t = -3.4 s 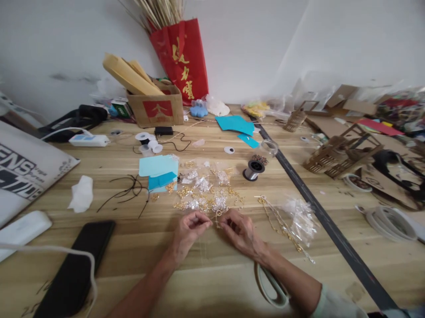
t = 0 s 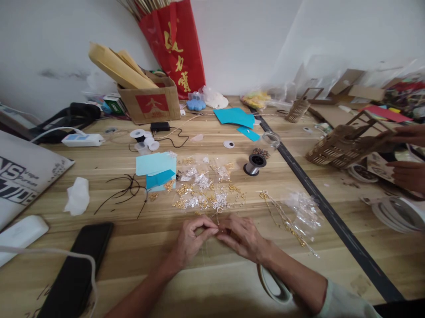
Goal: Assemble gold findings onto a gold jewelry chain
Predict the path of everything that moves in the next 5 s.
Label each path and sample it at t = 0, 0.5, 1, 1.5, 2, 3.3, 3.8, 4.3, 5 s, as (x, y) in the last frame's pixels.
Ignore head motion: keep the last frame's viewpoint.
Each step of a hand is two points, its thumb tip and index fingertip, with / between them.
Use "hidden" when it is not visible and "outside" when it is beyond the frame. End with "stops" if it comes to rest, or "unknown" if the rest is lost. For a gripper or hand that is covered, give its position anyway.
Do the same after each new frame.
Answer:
left hand: (217, 230)/(217, 234) (217, 228)/(217, 234) (215, 227)/(214, 232) (211, 225)/(212, 231) (210, 226)/(212, 232) (203, 207)/(202, 214) (201, 204)/(203, 207) (201, 202)/(205, 203) (202, 202)/(206, 205)
right hand: (220, 238)/(218, 232) (221, 235)/(219, 233) (223, 231)/(218, 230) (223, 229)/(220, 230) (224, 227)/(222, 231) stops

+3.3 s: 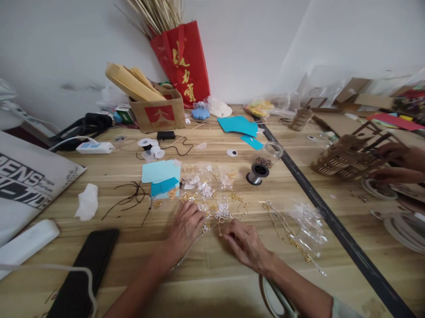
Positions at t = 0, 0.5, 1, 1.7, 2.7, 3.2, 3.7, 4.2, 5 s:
left hand: (205, 216)/(205, 223) (204, 213)/(206, 217) (203, 212)/(208, 213) (205, 212)/(208, 214) (200, 208)/(204, 208) (197, 208)/(201, 210) (197, 207)/(200, 208) (200, 209)/(204, 212) (196, 204)/(201, 204)

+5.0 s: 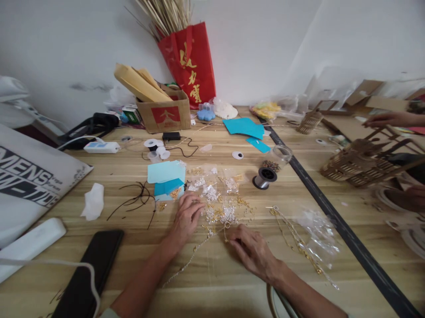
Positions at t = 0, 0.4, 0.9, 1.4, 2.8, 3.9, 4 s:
small gold finding: hidden hidden (201, 210) hidden (215, 226) (225, 235) (225, 235)
left hand: (202, 208)/(207, 208) (199, 210)/(208, 205) (201, 209)/(205, 210) (201, 209)/(204, 214) (214, 227)/(214, 226) (225, 236)/(224, 236) (225, 236)/(223, 236)
right hand: (233, 242)/(229, 244) (233, 242)/(230, 245) (233, 242)/(228, 243) (233, 242)/(229, 244) (237, 228)/(239, 233) (232, 242)/(232, 245) (232, 242)/(232, 245)

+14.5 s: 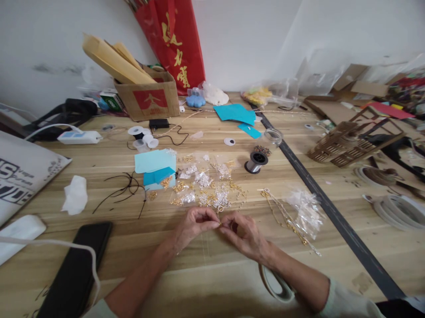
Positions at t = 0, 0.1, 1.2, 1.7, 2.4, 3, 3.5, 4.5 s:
left hand: (221, 226)/(218, 226) (220, 224)/(218, 226) (220, 225)/(218, 228) (219, 220)/(215, 225) (221, 222)/(223, 223) (217, 224)/(218, 229) (214, 222)/(216, 223) (211, 220)/(213, 224)
right hand: (222, 229)/(222, 228) (222, 229)/(222, 229) (221, 232)/(222, 228) (228, 219)/(224, 219) (230, 214)/(230, 217) (235, 202)/(237, 207) (233, 204)/(235, 209) (231, 211)/(232, 216)

